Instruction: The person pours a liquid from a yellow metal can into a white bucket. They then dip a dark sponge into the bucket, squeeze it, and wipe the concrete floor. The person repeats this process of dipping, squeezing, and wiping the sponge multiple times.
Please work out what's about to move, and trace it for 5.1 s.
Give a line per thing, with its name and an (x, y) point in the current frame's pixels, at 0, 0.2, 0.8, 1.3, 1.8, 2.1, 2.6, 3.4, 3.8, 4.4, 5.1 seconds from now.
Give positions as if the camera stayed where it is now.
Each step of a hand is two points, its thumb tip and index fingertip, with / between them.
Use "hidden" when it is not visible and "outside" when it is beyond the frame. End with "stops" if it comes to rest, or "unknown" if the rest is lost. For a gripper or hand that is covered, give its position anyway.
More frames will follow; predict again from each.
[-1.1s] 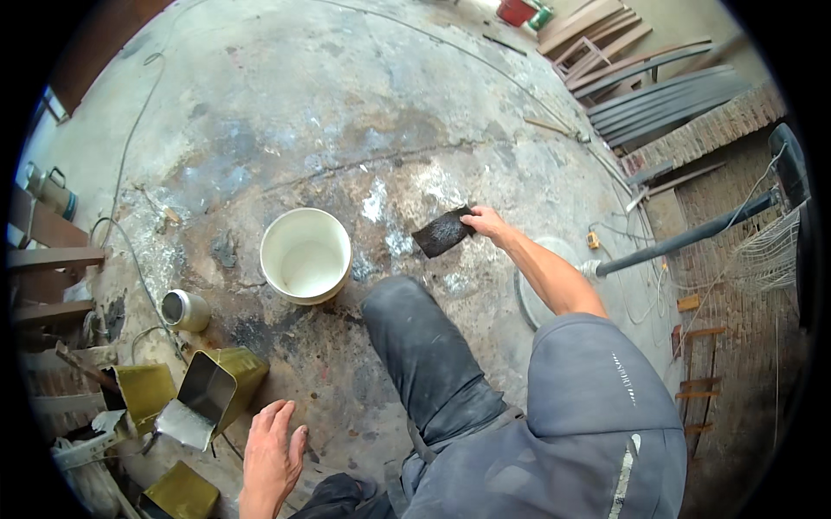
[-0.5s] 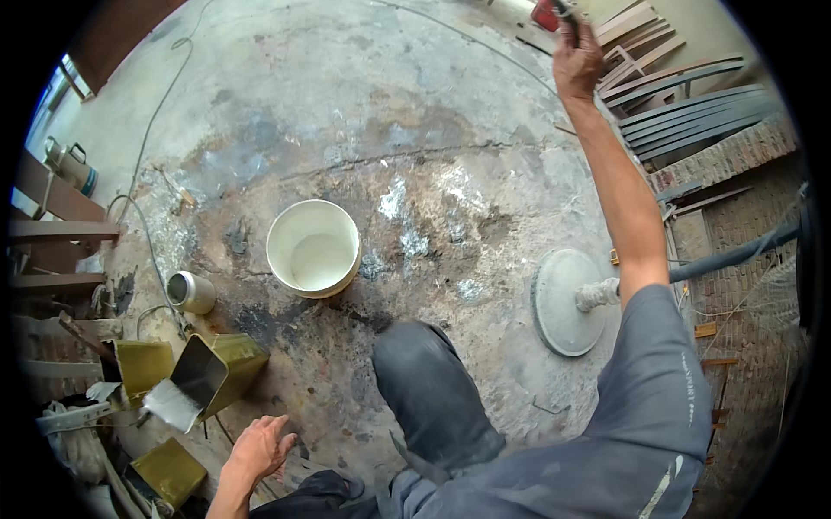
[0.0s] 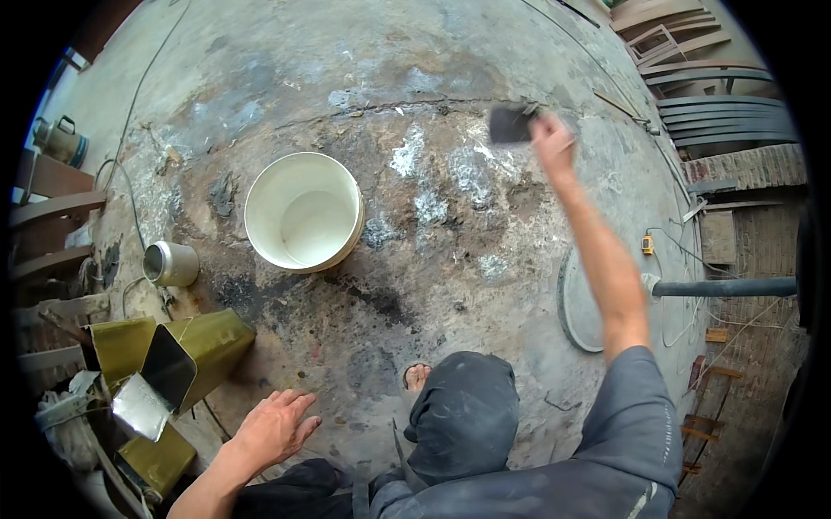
dark flat sponge: (512, 125) (615, 34) (444, 223) (400, 285) stops
yellow metal can with cut-open lid: (195, 361) (195, 361) (195, 361) (195, 361) (195, 361) (190, 360) (199, 386) (200, 371) (196, 427) (199, 443) (206, 430)
white plastic bucket: (304, 213) (304, 213) (304, 213) (304, 213) (304, 213) (304, 213) (304, 213) (286, 226) (241, 314) (246, 299) (246, 299)
left hand: (317, 423)/(311, 399) (314, 427)/(308, 403) (336, 475)/(327, 446) (326, 452)/(318, 426) (216, 403)/(165, 379) (215, 390)/(170, 361) (226, 414)/(191, 387) (216, 401)/(164, 383) (208, 457)/(153, 428) (202, 465)/(146, 417) (201, 436)/(145, 376)
right hand: (535, 120)/(536, 114) (617, 40)/(616, 36) (454, 211)/(446, 208) (439, 241)/(442, 222) (219, 290)/(215, 258) (207, 338)/(191, 307) (222, 367)/(196, 337) (314, 277)/(299, 260) (299, 336)/(284, 332) (308, 342)/(271, 334) (294, 335)/(266, 339)

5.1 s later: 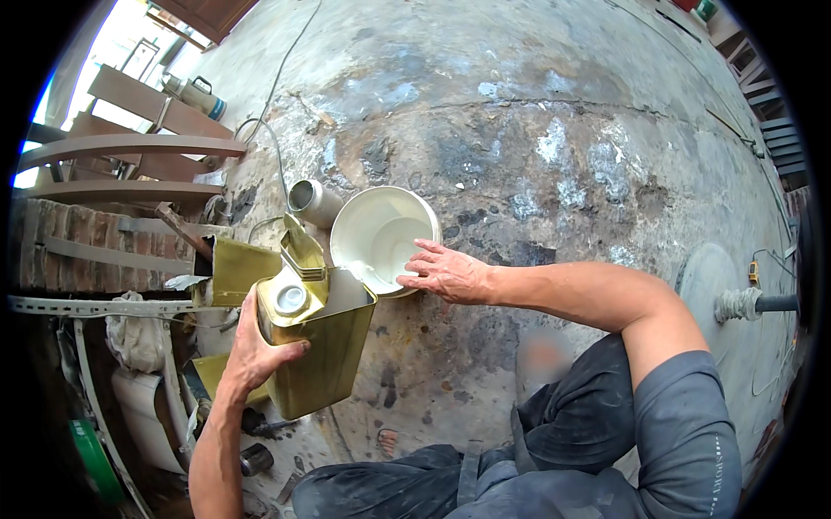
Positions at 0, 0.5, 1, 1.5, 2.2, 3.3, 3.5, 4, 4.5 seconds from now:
yellow metal can with cut-open lid: (316, 340) (315, 334) (308, 334) (303, 331) (297, 327) (301, 305) (300, 306) (309, 328) (327, 362)
left hand: (304, 349)/(263, 283) (310, 338)/(270, 272) (307, 330)/(270, 264) (306, 324)/(265, 256) (309, 310)/(274, 244) (338, 276)/(297, 224) (337, 276)/(297, 224) (305, 368)/(254, 300) (324, 408)/(258, 349)

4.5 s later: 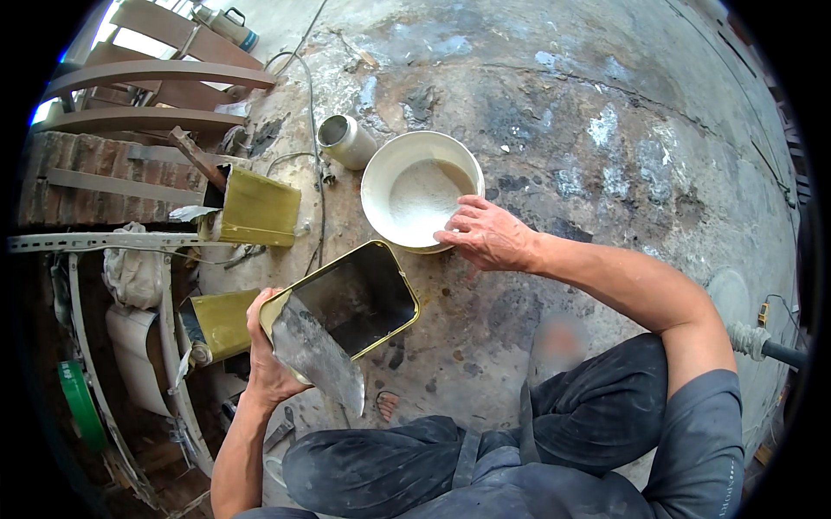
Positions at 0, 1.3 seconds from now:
yellow metal can with cut-open lid: (340, 315) (280, 273)
left hand: (330, 366)/(265, 294) (295, 291)/(234, 271)

